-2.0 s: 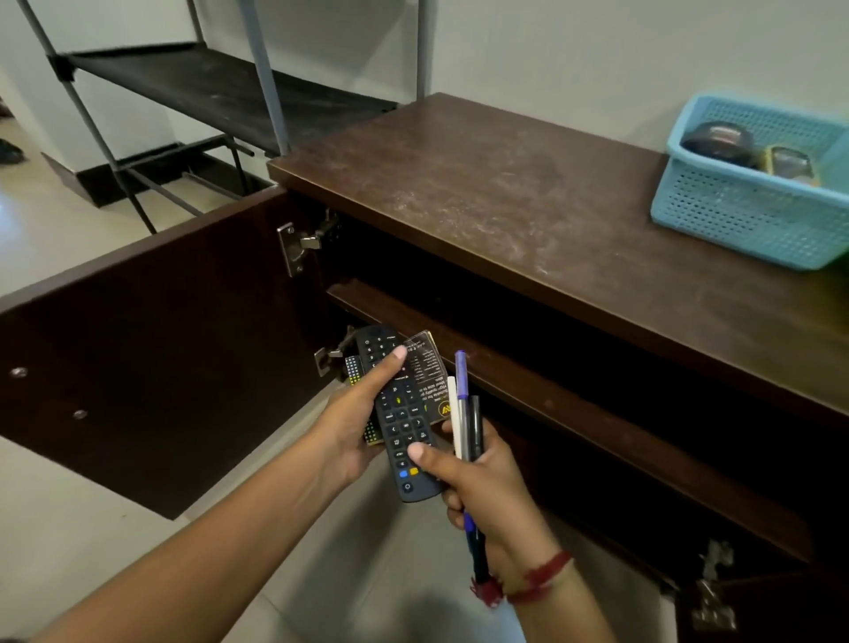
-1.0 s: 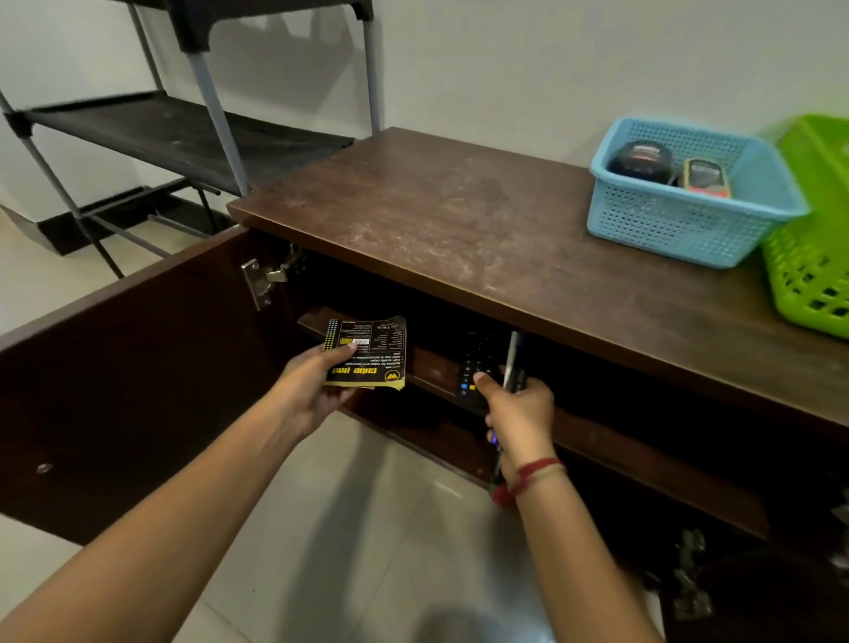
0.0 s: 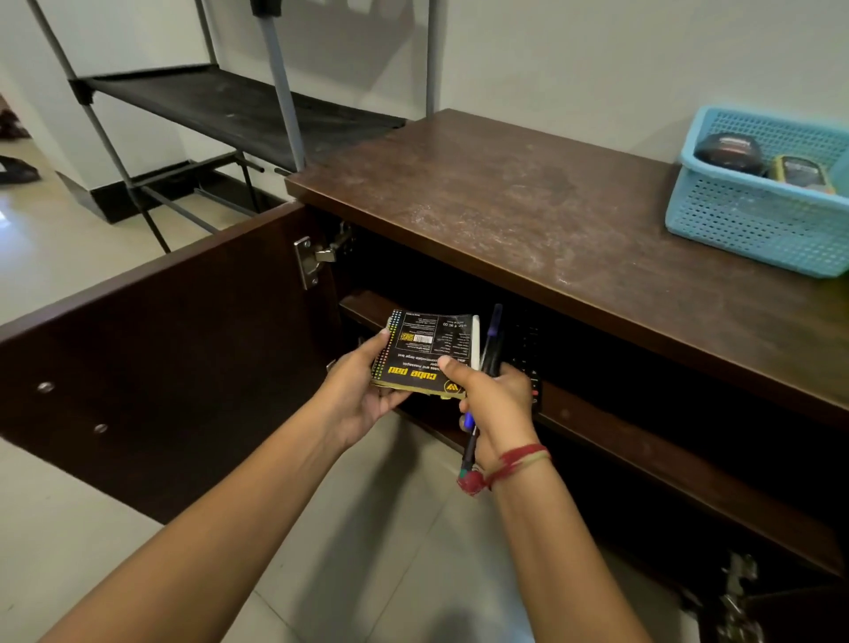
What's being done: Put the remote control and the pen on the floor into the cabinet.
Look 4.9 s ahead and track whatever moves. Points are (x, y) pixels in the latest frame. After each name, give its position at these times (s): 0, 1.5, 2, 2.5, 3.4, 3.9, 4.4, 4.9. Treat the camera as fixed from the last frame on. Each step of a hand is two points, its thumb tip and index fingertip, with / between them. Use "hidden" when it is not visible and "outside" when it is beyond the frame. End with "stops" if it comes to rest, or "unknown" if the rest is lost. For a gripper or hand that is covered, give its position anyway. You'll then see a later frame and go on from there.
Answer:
black remote control: (527, 365) (527, 365) (522, 344) (518, 374) (498, 356) (500, 353) (506, 358) (511, 352)
black and yellow spiral notepad: (427, 353) (449, 338) (450, 336) (460, 330) (457, 330) (462, 326) (467, 330) (470, 323)
bunch of pens: (488, 358) (497, 358) (543, 353) (515, 365) (506, 356) (511, 354) (512, 356) (542, 353)
left hand: (392, 331)/(411, 339) (364, 300)/(360, 313) (433, 349)/(431, 362) (447, 341)/(439, 346) (433, 316)/(358, 296) (470, 347)/(386, 298) (468, 346)/(430, 307) (467, 336)/(421, 301)
right hand: (443, 360)/(459, 364) (468, 349)/(483, 359) (515, 367)/(528, 370) (489, 392)/(508, 364) (485, 373)/(500, 354) (491, 370)/(505, 361) (501, 376)/(507, 357) (527, 354)/(543, 356)

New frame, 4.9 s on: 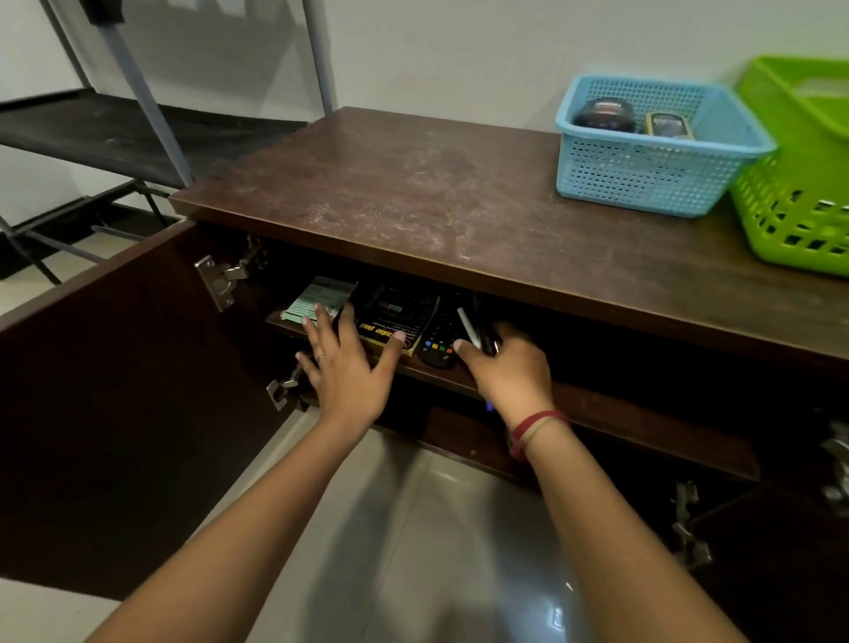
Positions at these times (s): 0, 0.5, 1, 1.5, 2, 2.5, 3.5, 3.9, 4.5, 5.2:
bunch of pens: (475, 333) (510, 365) (514, 343) (495, 352) (480, 349) (474, 352) stops
left hand: (398, 329)/(348, 303) (412, 320)/(384, 311) (432, 330)/(417, 316) (429, 338)/(421, 323) (430, 342)/(424, 327) (416, 348)/(400, 323) (405, 349)/(393, 327) (403, 350)/(391, 328) (394, 355)/(383, 329) (379, 423)/(381, 382)
right hand: (458, 336)/(476, 335) (486, 332)/(490, 340) (511, 319)/(507, 332) (524, 320)/(519, 337) (508, 311)/(509, 337) (519, 314)/(509, 334) (547, 336)/(533, 334) (500, 333)/(508, 344) (523, 368)/(545, 340) (593, 473)/(601, 396)

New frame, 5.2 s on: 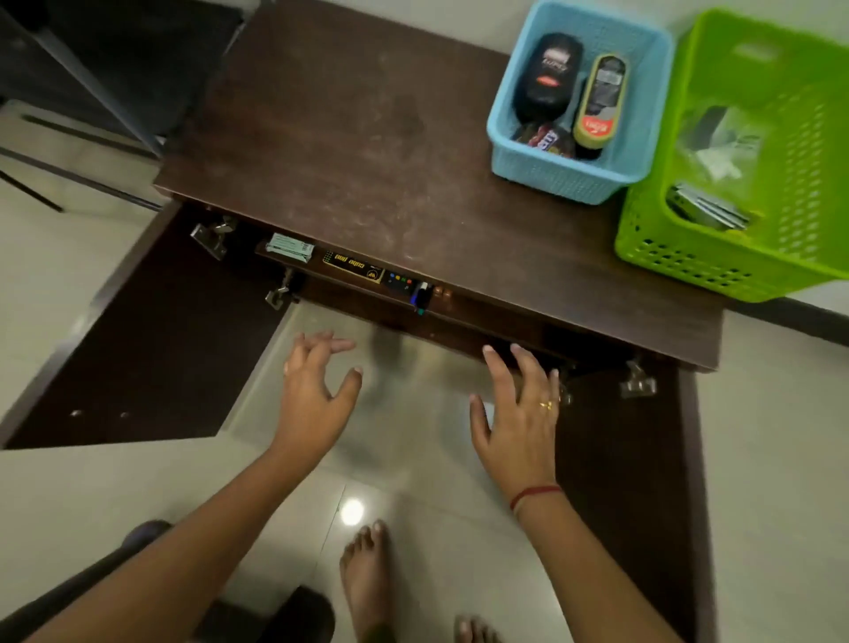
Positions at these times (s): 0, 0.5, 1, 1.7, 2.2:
dark brown cabinet door: (153, 338) (153, 338) (153, 338) (186, 324) (270, 327)
dark brown cabinet door: (637, 497) (632, 489) (549, 426) (552, 336) (552, 336)
left hand: (357, 368)/(356, 341) (422, 459)/(410, 421) (233, 377)/(220, 342) (136, 333)/(61, 324) (255, 327)/(269, 363)
right hand: (478, 393)/(492, 348) (688, 570)/(717, 546) (503, 448)/(495, 466) (475, 323)/(449, 332) (395, 396)/(391, 409)

